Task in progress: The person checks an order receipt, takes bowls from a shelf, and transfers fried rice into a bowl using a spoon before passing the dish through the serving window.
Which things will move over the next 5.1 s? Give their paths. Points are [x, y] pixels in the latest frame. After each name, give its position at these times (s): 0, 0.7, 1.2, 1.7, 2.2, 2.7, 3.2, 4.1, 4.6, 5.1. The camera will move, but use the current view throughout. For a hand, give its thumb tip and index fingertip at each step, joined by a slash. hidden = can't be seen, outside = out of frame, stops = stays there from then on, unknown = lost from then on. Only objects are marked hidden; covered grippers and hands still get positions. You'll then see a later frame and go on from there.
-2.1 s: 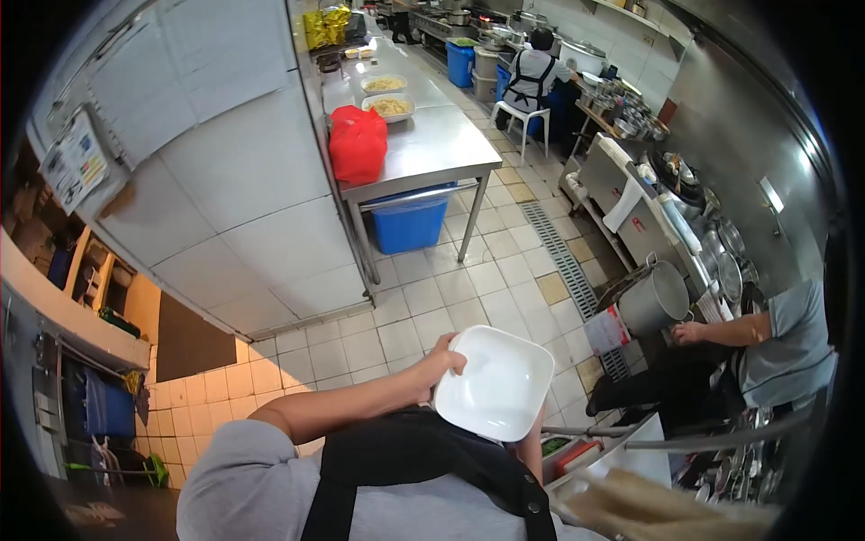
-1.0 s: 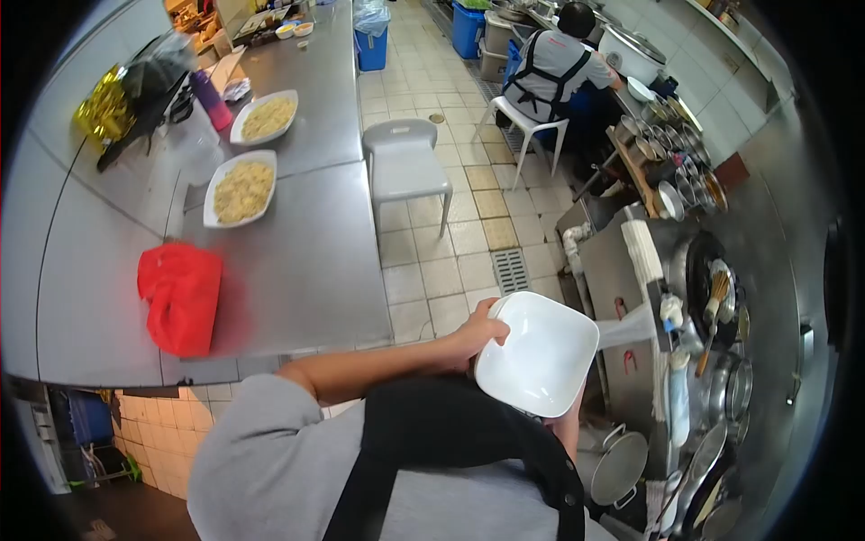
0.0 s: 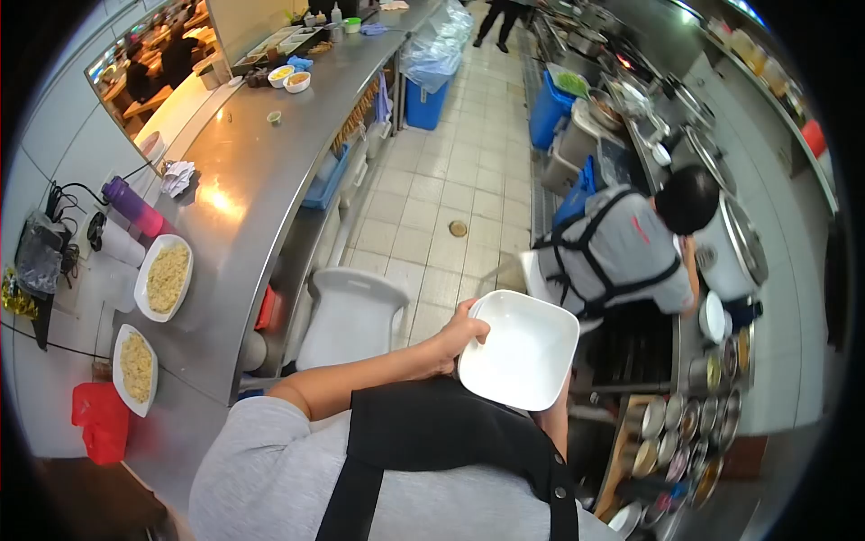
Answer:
stack of white square bowls: [518, 352] [455, 111] [389, 64] [356, 59] [337, 51] [326, 53] [340, 39] stops
white square bowl: [519, 349] [455, 102] [389, 56] [358, 51] [338, 43] [327, 45] [341, 31] stops
pale pink cloth: hidden [393, 6] [393, 6] [393, 6] [393, 6] [393, 6] [393, 6] [393, 6] [390, 7] outside
left hand: [484, 340]/[485, 310] [434, 81]/[438, 82] [377, 42]/[381, 47] [353, 43]/[352, 51] [339, 39]/[335, 45] [340, 48]/[328, 46] [349, 25]/[338, 29] [379, 8]/[374, 6] [442, 17]/[439, 18] [436, 18]/[432, 18]
right hand: [563, 348]/[542, 333] [477, 77]/[460, 85] [403, 32]/[393, 42] [367, 28]/[358, 37] [364, 23]/[353, 34] [464, 85]/[463, 91] [488, 64]/[485, 67] outside [394, 3]/[392, 3] outside

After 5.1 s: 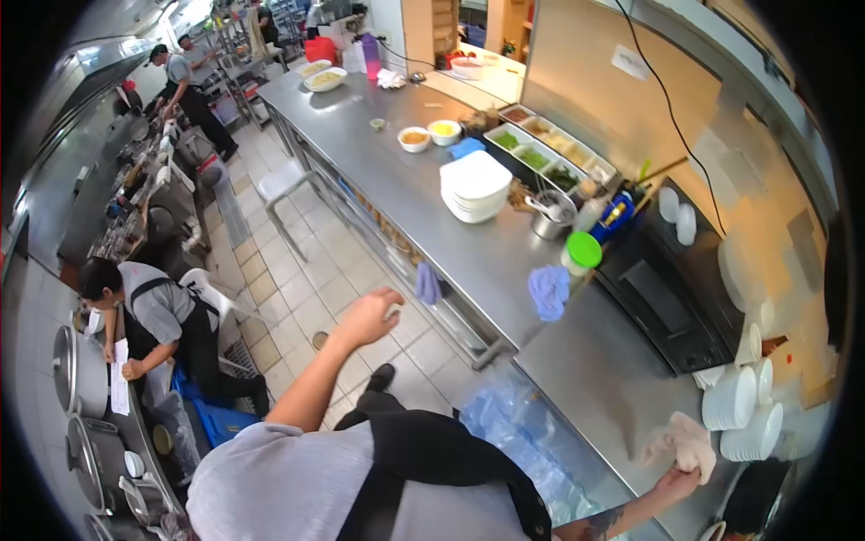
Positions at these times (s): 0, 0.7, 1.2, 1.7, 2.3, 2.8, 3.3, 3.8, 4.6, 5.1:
white square bowl: [476, 177] [476, 177] [476, 177] [476, 177] [476, 177] [476, 174] [488, 166] [468, 187] [418, 153] [376, 148]
pale pink cloth: [683, 445] [477, 211] [466, 177] [462, 170] [482, 163] [474, 204] hidden hidden [491, 258] [491, 258]
white plastic rice spoon: [546, 210] [546, 210] [546, 210] [546, 210] [546, 210] [546, 210] [546, 210] [546, 210] [556, 205] [542, 190]
left hand: [395, 315]/[398, 304] [356, 220]/[362, 213] [385, 185]/[390, 181] [443, 173]/[440, 178] [451, 169]/[447, 173] [454, 159]/[444, 167] [462, 149]/[452, 160] [448, 170]/[442, 183] [388, 158]/[408, 153] [360, 160]/[373, 160]
right hand: [704, 463]/[706, 451] [512, 193]/[518, 181] [465, 170]/[483, 159] [436, 174]/[458, 155] [467, 165]/[480, 155] [479, 177]/[480, 178] [505, 167]/[502, 161] [490, 176]/[488, 179] [549, 214]/[553, 219] [531, 215]/[545, 207]

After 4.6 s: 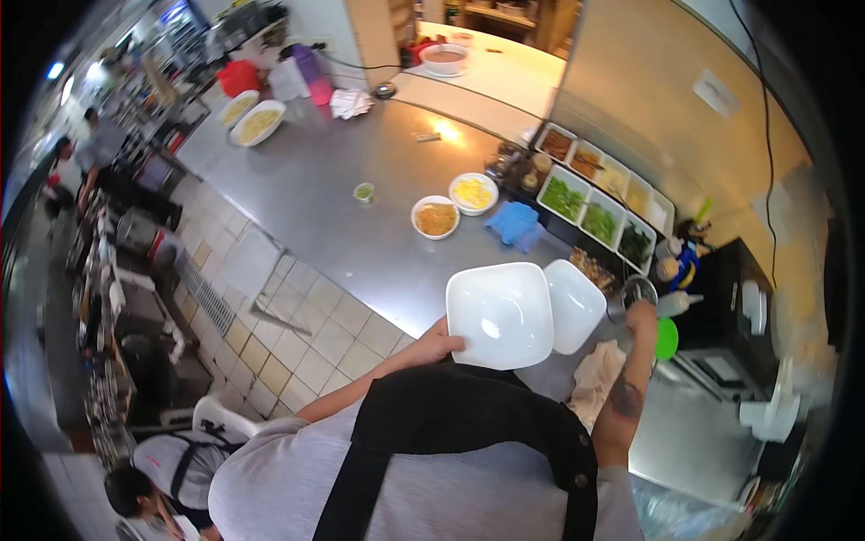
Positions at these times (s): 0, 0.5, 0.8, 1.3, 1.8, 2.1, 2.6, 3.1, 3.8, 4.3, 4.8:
white square bowl: [500, 315] [426, 312] [366, 332] [229, 331] [185, 320] [174, 264] [183, 177] [197, 140] [227, 115] stops
white plastic rice spoon: [638, 296] [641, 309] [650, 316] [547, 244] [260, 151] [247, 124] [238, 119] [246, 122] [234, 109] [234, 96] [246, 121]
left hand: [464, 348]/[480, 312] [417, 356]/[423, 327] [364, 375]/[366, 344] [231, 365]/[235, 342] [190, 338]/[193, 330] [177, 280]/[180, 276] [179, 190]/[184, 187] [193, 152]/[195, 148] [221, 126]/[224, 121] stops
right hand: [633, 311]/[634, 311] [631, 346]/[645, 331] [631, 348]/[644, 336] [528, 281]/[526, 270] [263, 177]/[265, 178] [251, 133]/[258, 133] [241, 112]/[245, 112] [245, 123]/[249, 120] [236, 111]/[240, 107] [236, 98]/[239, 94] [246, 122]/[251, 120]

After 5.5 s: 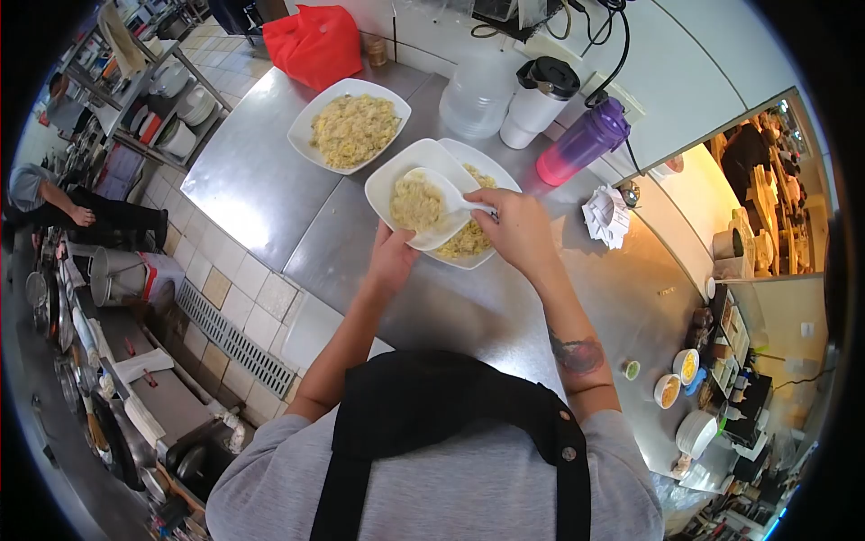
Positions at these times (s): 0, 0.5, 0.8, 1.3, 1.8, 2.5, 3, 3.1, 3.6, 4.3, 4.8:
white square bowl: [422, 193] [385, 186] [386, 186] [373, 183] [429, 194] [383, 183] [379, 184] [378, 183] [421, 192] [410, 192] [386, 181]
white plastic rice spoon: [447, 197] [508, 208] [480, 220] [496, 220] [470, 182] [521, 188] [494, 221] [495, 222] [482, 192] [494, 178] [491, 183]
left hand: [410, 229]/[405, 200] [384, 225]/[369, 196] [386, 225]/[370, 196] [376, 219]/[355, 194] [419, 229]/[415, 201] [377, 219]/[368, 193] [375, 218]/[364, 194] [375, 217]/[363, 195] [421, 222]/[400, 201] [400, 220]/[391, 201] [374, 208]/[368, 190]
right hand: [482, 214]/[476, 200] [534, 230]/[534, 215] [488, 234]/[490, 225] [508, 231]/[506, 222] [498, 198]/[494, 181] [544, 211]/[545, 196] [505, 230]/[502, 225] [510, 230]/[506, 226] [497, 215]/[499, 197] [516, 205]/[509, 183] [534, 204]/[522, 192]

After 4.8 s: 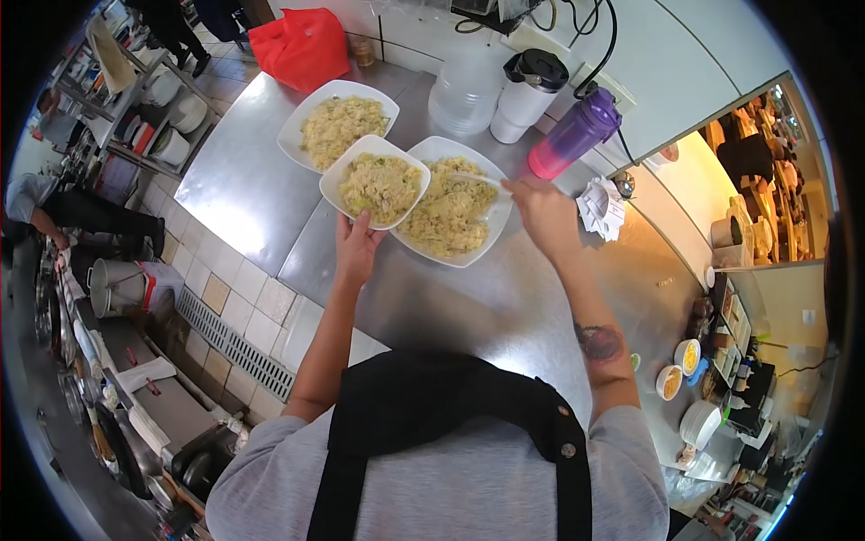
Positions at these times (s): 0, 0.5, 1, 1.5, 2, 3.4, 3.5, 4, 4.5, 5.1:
white square bowl: [374, 183] [375, 186] [382, 195] [431, 197] [433, 201] [364, 192] [365, 191] [368, 191] [377, 194] [427, 199]
white plastic rice spoon: [480, 180] [481, 216] [486, 200] [447, 188] [450, 174] [462, 193] [465, 204] [477, 215] [488, 201] [450, 189]
left hand: [364, 210]/[358, 192] [363, 216]/[359, 198] [374, 225]/[363, 205] [421, 227]/[411, 205] [416, 229]/[410, 204] [351, 226]/[347, 208] [354, 226]/[350, 206] [359, 226]/[351, 205] [369, 229]/[356, 206] [419, 232]/[408, 209]
right hand: [524, 199]/[512, 188] [492, 220]/[489, 210] [511, 210]/[505, 201] [467, 238]/[464, 218] [478, 207]/[470, 187] [495, 211]/[487, 198] [505, 215]/[494, 204] [501, 223]/[497, 215] [508, 217]/[501, 210] [468, 246]/[466, 222]

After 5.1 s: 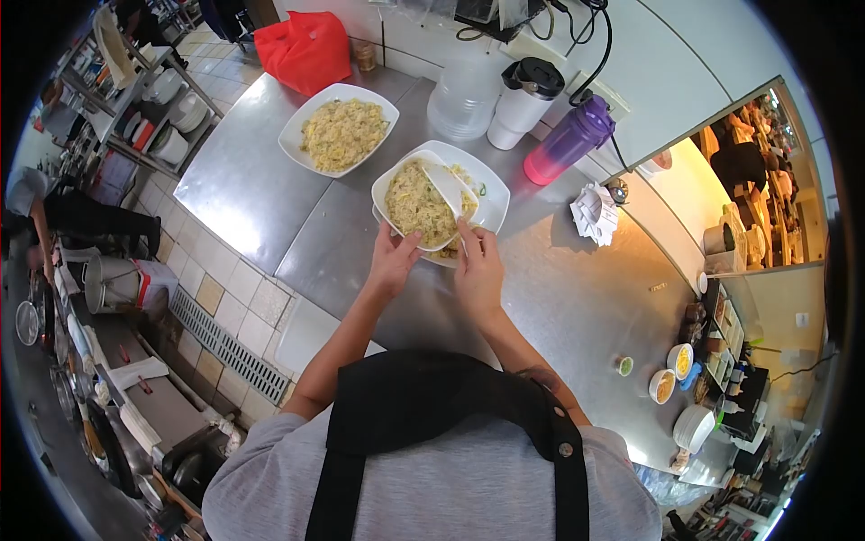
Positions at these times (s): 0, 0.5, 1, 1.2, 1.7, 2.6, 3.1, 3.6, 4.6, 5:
white square bowl: [424, 200] [423, 200] [403, 189] [392, 190] [340, 213] [392, 263] [513, 351] [597, 422] [648, 435] [651, 435]
white plastic rice spoon: [447, 192] [432, 190] [448, 196] [473, 191] [463, 199] [468, 201] [474, 215] stops
left hand: [417, 232]/[405, 210] [409, 231]/[403, 208] [402, 226]/[390, 203] [392, 226]/[378, 204] [336, 252]/[326, 231] [380, 308]/[375, 282] [479, 385]/[482, 349] [588, 406]/[590, 414] [646, 420]/[638, 416] [648, 423]/[645, 419]
right hand: [464, 246]/[463, 223] [468, 235]/[455, 211] [464, 248]/[469, 226] [481, 239]/[489, 216] [485, 231]/[481, 210] [497, 254]/[493, 234] [576, 364]/[551, 346] [598, 452]/[600, 437] [641, 462]/[629, 458] [675, 428]/[675, 424]

